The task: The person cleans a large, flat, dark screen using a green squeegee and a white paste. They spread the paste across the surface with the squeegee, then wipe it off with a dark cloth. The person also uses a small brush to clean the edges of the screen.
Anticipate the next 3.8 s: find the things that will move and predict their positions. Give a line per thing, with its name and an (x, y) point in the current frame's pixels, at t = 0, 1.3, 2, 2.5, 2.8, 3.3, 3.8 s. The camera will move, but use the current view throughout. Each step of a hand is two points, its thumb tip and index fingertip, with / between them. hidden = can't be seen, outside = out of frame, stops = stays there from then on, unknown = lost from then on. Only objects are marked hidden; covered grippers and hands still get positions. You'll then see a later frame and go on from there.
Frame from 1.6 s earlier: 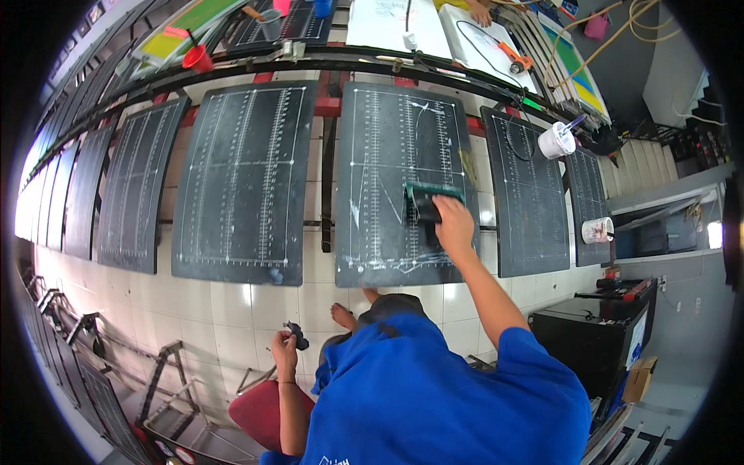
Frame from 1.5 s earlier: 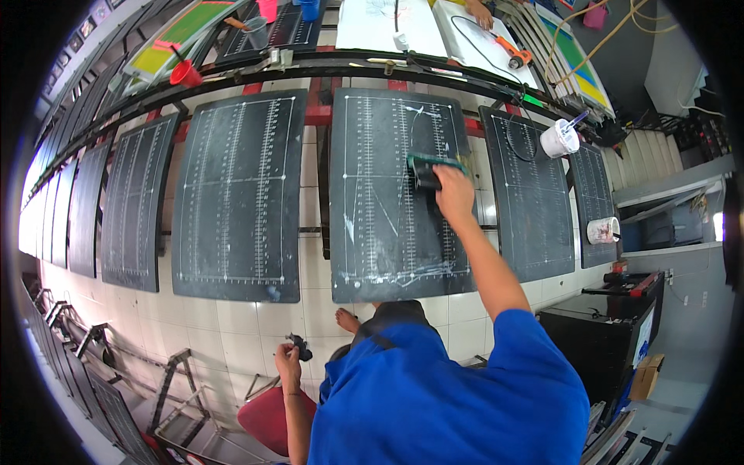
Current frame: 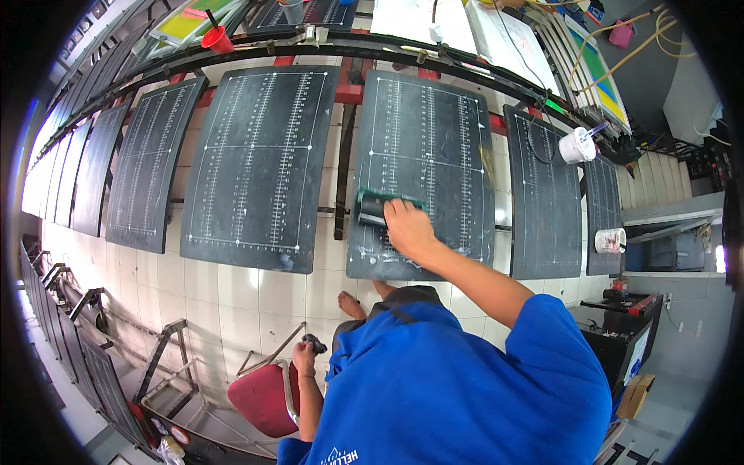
black-handled squeegee with green blade: (385, 208) (392, 123) (403, 108) (392, 80) (411, 161) (454, 223) (433, 207)
dark crumpled cloth: (314, 344) (320, 367) (324, 357) (326, 376) (316, 355) (297, 335) (281, 358)
left hand: (311, 341)/(310, 342) (317, 365)/(317, 366) (321, 357)/(319, 356) (324, 377)/(323, 377) (312, 352)/(311, 353) (293, 333)/(292, 333) (277, 357)/(274, 357)
right hand: (393, 225)/(391, 211) (396, 131)/(390, 119) (412, 114)/(403, 105) (403, 89)/(393, 81) (426, 169)/(414, 155) (464, 242)/(459, 220) (444, 220)/(435, 200)

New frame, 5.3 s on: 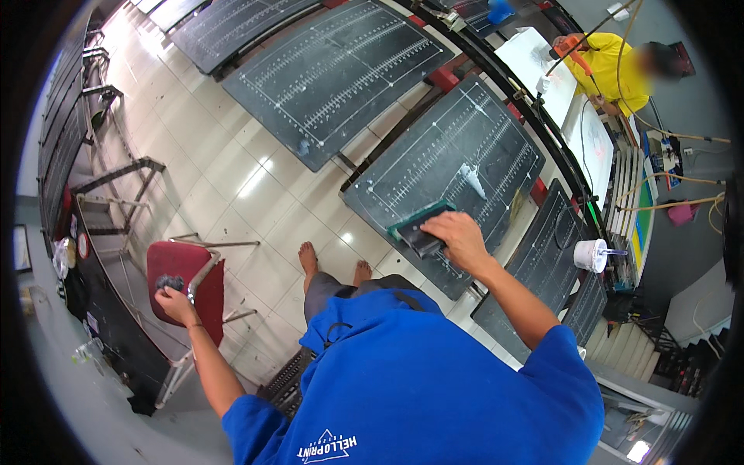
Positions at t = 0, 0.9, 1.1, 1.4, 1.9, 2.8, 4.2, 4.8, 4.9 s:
black-handled squeegee with green blade: (424, 230) (442, 230) (407, 198) (463, 264) (435, 221) (461, 277) (399, 174) (415, 167) (452, 145)
right hand: (446, 241)/(426, 227) (468, 237)/(448, 225) (434, 213)/(411, 197) (481, 277)/(465, 262) (455, 236)/(439, 218) (472, 287)/(459, 270) (407, 186)/(405, 173) (423, 179)/(421, 164) (456, 156)/(455, 146)

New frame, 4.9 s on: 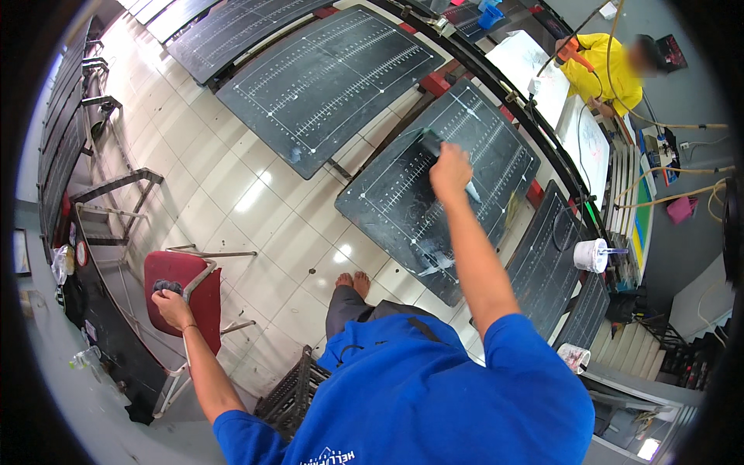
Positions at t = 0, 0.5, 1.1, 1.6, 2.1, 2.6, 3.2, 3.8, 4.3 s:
black-handled squeegee with green blade: (439, 149) (417, 149) (456, 225) (469, 216) (471, 208) (435, 138) (503, 149) (515, 142) (484, 189)
dark crumpled cloth: (167, 288) (166, 290) (166, 286) (165, 289) (160, 288) (241, 231) (230, 266) (231, 252) (242, 240)
left hand: (162, 291)/(160, 294) (161, 292)/(158, 295) (160, 288)/(157, 290) (157, 288)/(155, 290) (152, 286)/(151, 287) (232, 230)/(230, 230) (225, 262)/(221, 263) (228, 248)/(226, 249) (239, 237)/(235, 237)
right hand: (443, 160)/(442, 149) (425, 159)/(424, 148) (468, 240)/(462, 215) (472, 230)/(476, 210) (470, 222)/(476, 209) (425, 140)/(432, 133) (497, 147)/(501, 149) (522, 153)/(518, 142) (491, 207)/(488, 189)

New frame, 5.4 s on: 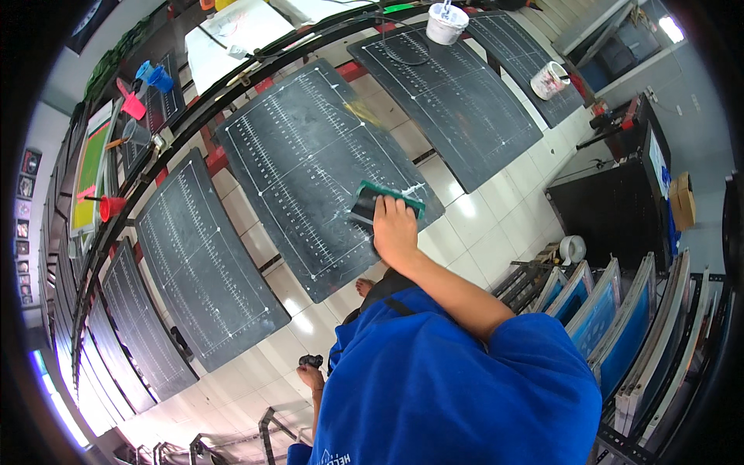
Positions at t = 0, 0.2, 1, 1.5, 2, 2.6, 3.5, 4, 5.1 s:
black-handled squeegee with green blade: (382, 206) (393, 186) (403, 226) (398, 198) (421, 228) (421, 239) (425, 228) (428, 235) (410, 243)
right hand: (383, 224)/(382, 200) (389, 197)/(394, 176) (418, 234)/(403, 223) (407, 208)/(394, 194) (432, 244)/(418, 225) (426, 255)/(417, 239) (434, 242)/(422, 227) (443, 252)/(428, 234) (423, 258)/(409, 241)

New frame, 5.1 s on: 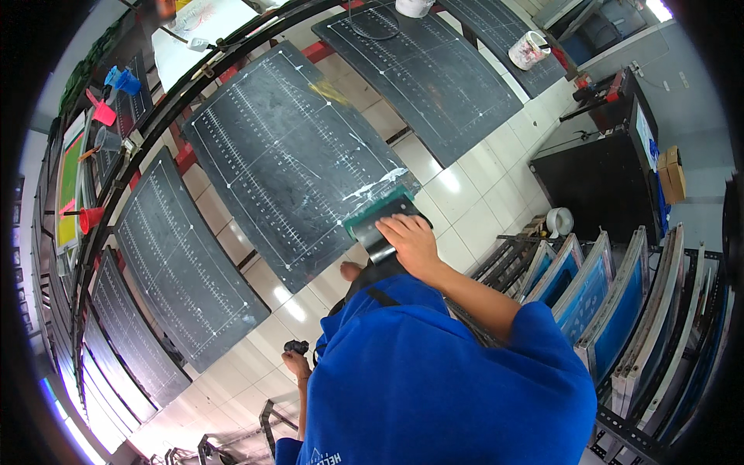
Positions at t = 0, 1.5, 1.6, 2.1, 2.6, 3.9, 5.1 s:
black-handled squeegee with green blade: (384, 224) (322, 118) (307, 101) (290, 107) (360, 195) (386, 179) (307, 142)
dark crumpled cloth: (296, 346) (316, 351) (321, 351) (330, 352) (340, 344) (313, 336) (318, 304)
left hand: (290, 349)/(289, 351) (311, 354)/(312, 358) (317, 356)/(319, 359) (326, 356)/(328, 358) (336, 349)/(337, 351) (308, 338)/(309, 340) (315, 309)/(314, 308)
right hand: (399, 240)/(381, 223) (336, 122)/(318, 112) (322, 106)/(302, 96) (300, 107)/(286, 101) (377, 204)/(349, 188) (398, 199)/(395, 177) (323, 143)/(311, 130)

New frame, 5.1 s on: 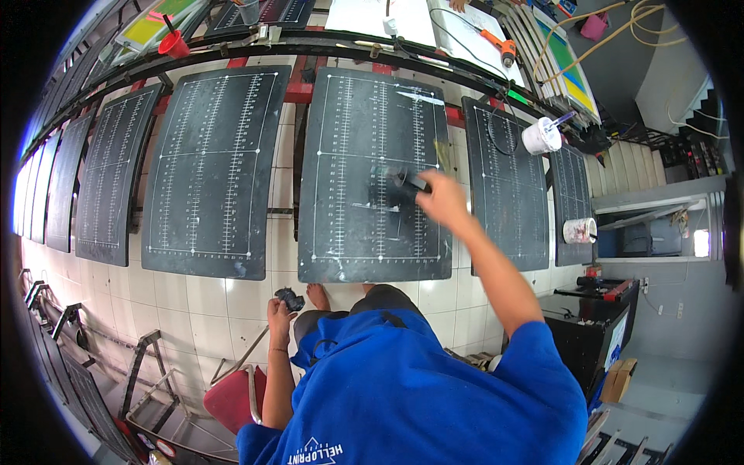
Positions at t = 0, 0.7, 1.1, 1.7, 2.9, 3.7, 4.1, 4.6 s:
black-handled squeegee with green blade: (409, 183) (414, 97) (418, 130) (497, 174) (537, 200) (484, 239) (428, 97) (416, 150)
dark crumpled cloth: (289, 300) (321, 343) (322, 320) (316, 327) (296, 339) (315, 336) (321, 360) (332, 342)
left hand: (283, 302)/(283, 301) (317, 346)/(316, 346) (317, 320)/(317, 319) (311, 328)/(310, 327) (290, 341)/(289, 342) (309, 337)/(308, 336) (316, 362)/(315, 361) (326, 345)/(325, 343)
right hand: (420, 195)/(418, 177) (426, 104)/(421, 94) (435, 125)/(433, 118) (510, 175)/(504, 174) (542, 200)/(552, 193) (490, 253)/(494, 240) (440, 109)/(438, 98) (434, 159)/(428, 146)

